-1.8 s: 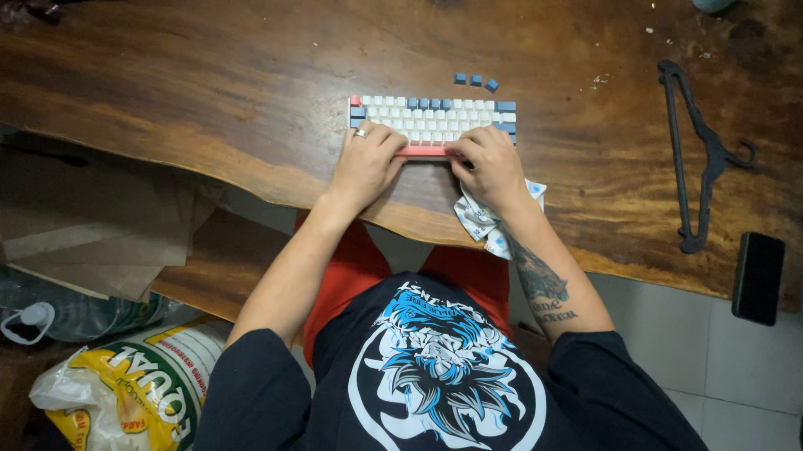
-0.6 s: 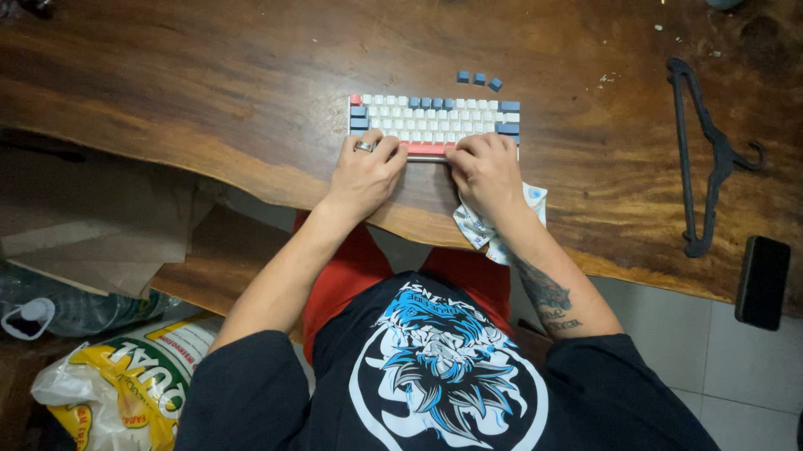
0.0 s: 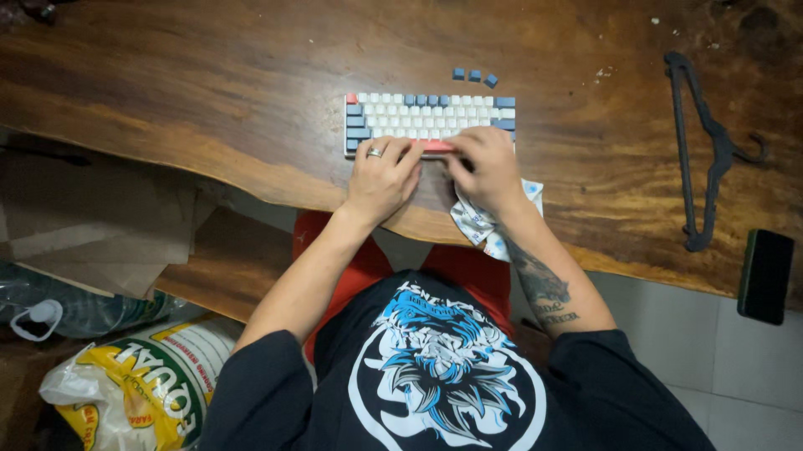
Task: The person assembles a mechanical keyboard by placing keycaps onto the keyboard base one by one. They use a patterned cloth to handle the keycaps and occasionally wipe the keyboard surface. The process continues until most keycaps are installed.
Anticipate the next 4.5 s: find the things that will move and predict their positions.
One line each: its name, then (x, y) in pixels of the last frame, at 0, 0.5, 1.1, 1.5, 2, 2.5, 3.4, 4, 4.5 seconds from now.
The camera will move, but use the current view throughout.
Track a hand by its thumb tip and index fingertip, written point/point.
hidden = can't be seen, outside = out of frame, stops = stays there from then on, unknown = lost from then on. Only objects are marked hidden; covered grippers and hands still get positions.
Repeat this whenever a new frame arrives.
white patterned cloth: (481, 225) (481, 225) (481, 225) (481, 225) (504, 188) (488, 201) (499, 213) (510, 218) (510, 218)
blue keycap: (458, 74) (458, 74) (455, 54) (466, 130) hidden hidden (473, 173) (482, 146) hidden
left hand: (416, 168)/(420, 146) (441, 69)/(442, 66) (452, 67)/(449, 54) (462, 139)/(464, 125) (467, 174)/(471, 162) (463, 172)/(472, 164) (471, 180)/(471, 167) (478, 155)/(481, 141) (490, 163)/(492, 141)
right hand: (448, 160)/(450, 144) (499, 79)/(499, 68) (463, 57)/(459, 51) (487, 169)/(495, 149) (475, 179)/(474, 160) (474, 181)/(481, 161) (497, 197)/(497, 181) (495, 170)/(488, 150) (488, 171)/(485, 149)

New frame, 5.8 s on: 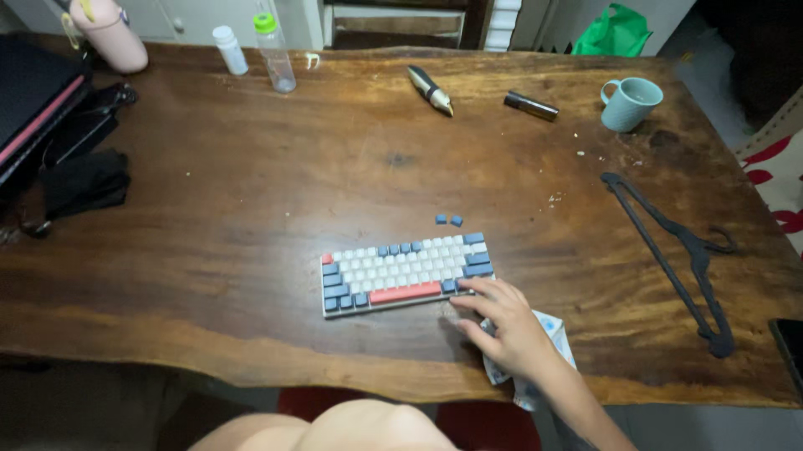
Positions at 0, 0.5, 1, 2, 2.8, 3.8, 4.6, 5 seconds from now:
white patterned cloth: (540, 355) (540, 355) (540, 355) (498, 346) (533, 332) (473, 339) (469, 325) (531, 333)
right hand: (463, 327)/(457, 303) (465, 315)/(460, 293) (469, 303)/(466, 286) (482, 323)/(476, 311) (418, 304)/(411, 287) (456, 328)/(455, 311) (390, 305)/(382, 294) (462, 295)/(457, 286)

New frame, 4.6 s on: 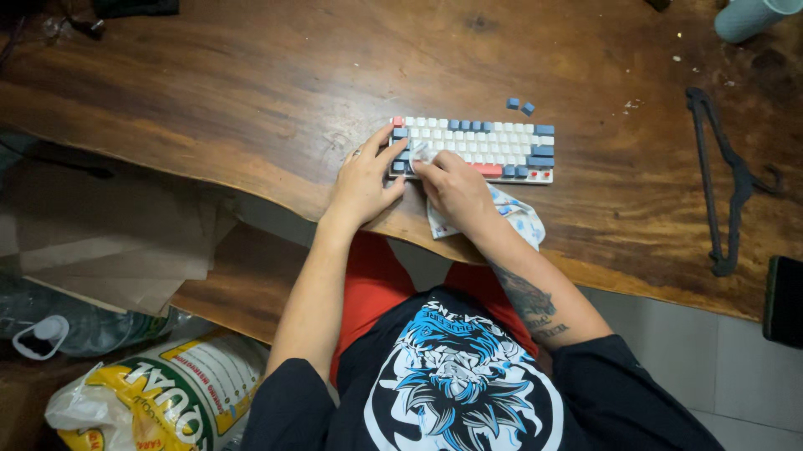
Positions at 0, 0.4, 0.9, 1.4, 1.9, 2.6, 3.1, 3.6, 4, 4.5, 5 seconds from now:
white patterned cloth: (499, 213) (559, 232) (579, 246) (524, 232) (491, 216) (582, 246) (520, 223) (520, 223) (518, 226) (534, 237) (516, 229)
blue keycap: (512, 103) (512, 103) (512, 103) (512, 103) (512, 103) (512, 103) (512, 103) (511, 99) (519, 98) (519, 164) (520, 177)
left hand: (402, 182)/(403, 142) (402, 181)/(404, 140) (401, 182)/(403, 141) (400, 183)/(396, 134) (397, 185)/(391, 132) (405, 176)/(395, 123) (481, 160)/(484, 130) (500, 100)/(505, 91) (507, 104)/(510, 92) (506, 171)/(511, 154) (507, 183)/(509, 166)
right hand: (423, 181)/(416, 168) (497, 184)/(494, 174) (532, 181)/(536, 173) (442, 189)/(444, 180) (410, 179)/(402, 161) (528, 186)/(526, 174) (522, 161)/(520, 153) (525, 112)/(528, 107) (516, 206)/(526, 199) (534, 205)/(543, 207) (524, 185)/(530, 175)

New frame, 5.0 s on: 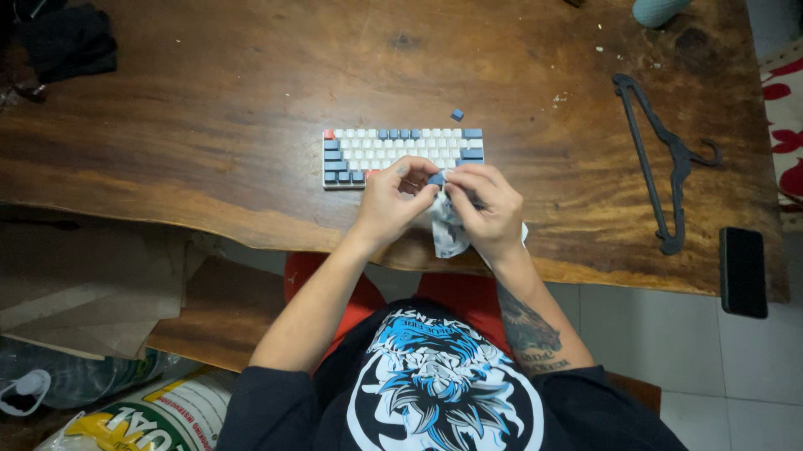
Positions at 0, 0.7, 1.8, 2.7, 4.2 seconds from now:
blue keycap: (435, 179) (438, 181) (439, 185) (469, 177) (470, 176)
left hand: (436, 187)/(437, 171) (436, 190)/(435, 173) (436, 191)/(438, 175) (469, 181)/(467, 171) (464, 185)/(464, 172)
right hand: (449, 186)/(451, 176) (448, 193)/(446, 182) (448, 193)/(448, 182) (481, 189)/(478, 173) (474, 186)/(479, 173)

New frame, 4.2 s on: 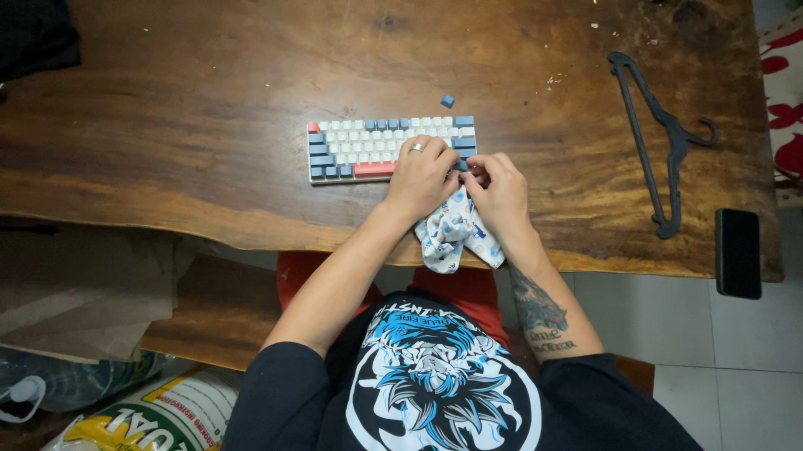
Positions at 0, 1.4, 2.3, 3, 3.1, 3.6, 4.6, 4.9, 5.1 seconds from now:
white patterned cloth: (454, 231) (454, 231) (454, 231) (438, 230) (435, 229) (434, 218) (428, 224) stops
blue keycap: (460, 164) hidden (445, 158) stops
blue keycap: (448, 100) (448, 100) (442, 86) (417, 161) (413, 176) (396, 185) stops
left hand: (454, 174)/(454, 161) (451, 171)/(452, 164) (440, 97)/(442, 82) (419, 167)/(419, 154) (415, 183)/(415, 168) (397, 193)/(399, 177) (397, 194)/(395, 183) stops
right hand: (465, 175)/(470, 161) (464, 172)/(461, 163) (443, 96)/(449, 81) (443, 222)/(439, 189) (440, 214)/(438, 193) (416, 192)/(427, 182) (403, 197)/(401, 186) stops

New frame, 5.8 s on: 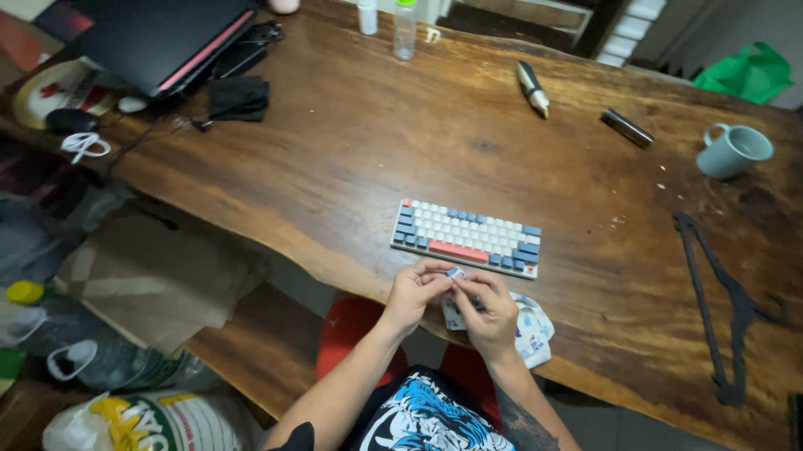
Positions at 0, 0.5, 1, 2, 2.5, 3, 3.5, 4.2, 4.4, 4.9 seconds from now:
white patterned cloth: (512, 326) (499, 324) (480, 319) (480, 333) (492, 332) (516, 339) (516, 339) (516, 339) (516, 339) (488, 334)
blue keycap: (453, 273) (437, 274) (456, 283) (466, 299) (486, 289) (544, 286) stops
left hand: (448, 281)/(451, 268) (436, 282)/(434, 269) (453, 292)/(456, 280) (462, 307)/(467, 288) (484, 298)/(485, 283) (544, 291)/(548, 279) (535, 291)/(537, 281) (534, 291)/(534, 282) (525, 281)/(525, 272) (482, 294)/(486, 277)
right hand: (459, 290)/(462, 280) (445, 286)/(447, 278) (463, 289)/(465, 281) (478, 298)/(472, 293) (514, 310)/(516, 304) (554, 295)/(555, 288) (546, 297)/(546, 286) (540, 297)/(542, 287) (541, 298)/(547, 283) (500, 313)/(503, 294)

